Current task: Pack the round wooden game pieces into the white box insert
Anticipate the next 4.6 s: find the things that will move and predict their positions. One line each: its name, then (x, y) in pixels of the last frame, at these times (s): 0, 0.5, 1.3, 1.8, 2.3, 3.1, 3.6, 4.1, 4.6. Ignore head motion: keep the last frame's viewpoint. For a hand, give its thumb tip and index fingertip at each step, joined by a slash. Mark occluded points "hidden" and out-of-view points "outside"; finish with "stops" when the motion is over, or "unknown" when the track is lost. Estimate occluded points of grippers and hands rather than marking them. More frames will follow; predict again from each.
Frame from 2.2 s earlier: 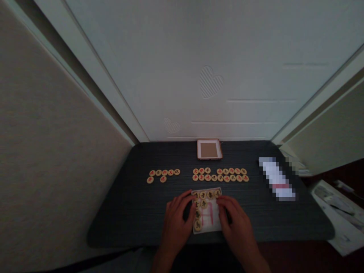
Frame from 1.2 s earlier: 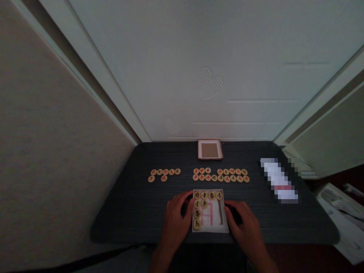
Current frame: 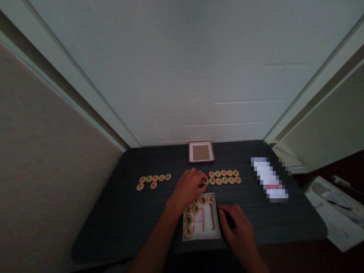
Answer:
round wooden game piece: (205, 182) (199, 195) (202, 199) (205, 197) (203, 205) (210, 205) (208, 209) (207, 206) (201, 211)
left hand: (206, 185)/(209, 183) (201, 200)/(204, 193) (202, 202)/(203, 200) (203, 200)/(207, 193) (205, 210)/(206, 203) (187, 217)/(187, 208) stops
right hand: (222, 214)/(218, 210) (222, 214)/(218, 210) (222, 214)/(218, 210) (222, 209)/(218, 204) (207, 209)/(205, 204) (211, 206)/(212, 206) (207, 210)/(207, 210) (210, 208)/(204, 201) (206, 212)/(200, 210)

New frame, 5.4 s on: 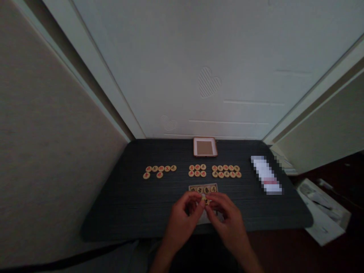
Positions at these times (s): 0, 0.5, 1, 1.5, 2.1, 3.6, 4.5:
round wooden game piece: (206, 201) (205, 204) (204, 205) (201, 207) (201, 207) (201, 206) hidden
left hand: (205, 202)/(203, 200) (201, 204)/(203, 203) (191, 205)/(192, 203) (191, 206)/(192, 203) (190, 206)/(193, 203) (192, 206)/(192, 201) (208, 184)/(210, 179)
right hand: (208, 209)/(205, 199) (208, 211)/(206, 208) (208, 211)/(203, 206) (205, 213)/(199, 211) (206, 211)/(198, 209) (209, 209)/(203, 209) (228, 199)/(224, 197)

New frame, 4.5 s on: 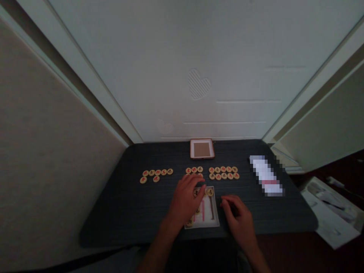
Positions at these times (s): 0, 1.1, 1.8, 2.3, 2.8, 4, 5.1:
round wooden game piece: (212, 177) (212, 177) (211, 179) (211, 177) (205, 193) (214, 202) (207, 208)
left hand: (204, 187)/(206, 182) (214, 181)/(214, 181) (211, 181)/(212, 176) (213, 178)/(214, 176) (207, 193)/(209, 192) (185, 204)/(188, 196) (205, 208)/(207, 203)
right hand: (225, 202)/(221, 200) (231, 198)/(227, 197) (231, 198)/(228, 198) (229, 199)/(226, 198) (226, 200)/(223, 199) (217, 207)/(210, 194) (208, 216)/(205, 204)

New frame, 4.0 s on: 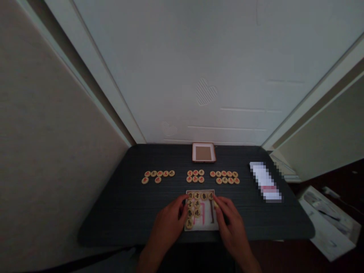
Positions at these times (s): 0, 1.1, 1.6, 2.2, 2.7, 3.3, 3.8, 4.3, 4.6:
round wooden game piece: (216, 206) (209, 210) (208, 209) (210, 209) (210, 210) (207, 209) (209, 213) (210, 207) (212, 206)
left hand: (186, 207)/(189, 199) (207, 211)/(209, 206) (207, 210)/(208, 208) (209, 213)/(213, 209) (208, 212)/(211, 208) (209, 213)/(208, 209) (207, 210)/(209, 207) (191, 205)/(194, 204) (183, 208)/(185, 205)
right hand: (218, 210)/(211, 197) (210, 218)/(207, 207) (210, 215)/(207, 210) (214, 211)/(211, 209) (215, 211)/(211, 210) (211, 217)/(208, 212) (209, 219)/(206, 209) (213, 217)/(207, 209) (217, 214)/(211, 204)

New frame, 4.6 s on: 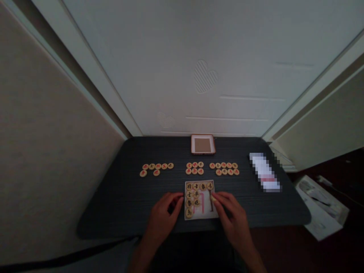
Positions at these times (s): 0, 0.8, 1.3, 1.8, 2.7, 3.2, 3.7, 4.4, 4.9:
round wooden game piece: (212, 197) (210, 196) (206, 201) (205, 201) stops
left hand: (183, 200)/(184, 197) (186, 205)/(188, 200) (186, 205)/(188, 200) (186, 204)/(188, 200) (186, 205)/(188, 201) (194, 208)/(194, 200) (193, 206)/(193, 198) (194, 203)/(200, 196) (183, 195)/(184, 186)
right hand: (217, 205)/(211, 196) (213, 202)/(206, 194) (207, 204)/(206, 201) (207, 206)/(205, 204) (207, 209)/(205, 208) (209, 208)/(205, 204) (212, 204)/(208, 198) (217, 199)/(214, 192) (217, 198)/(214, 192)

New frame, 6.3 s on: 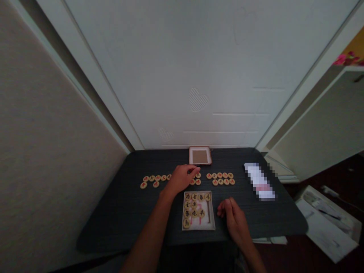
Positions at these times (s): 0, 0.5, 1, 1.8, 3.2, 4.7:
left hand: (199, 170)/(200, 173) (152, 170)/(153, 169) (147, 181)/(147, 178) (170, 176)/(171, 175) (209, 172)/(210, 172) (181, 202)/(182, 202)
right hand: (226, 201)/(220, 211) (219, 207)/(224, 218) (218, 208)/(223, 218) (218, 207)/(223, 218) (234, 190)/(234, 186) (229, 195)/(226, 191)

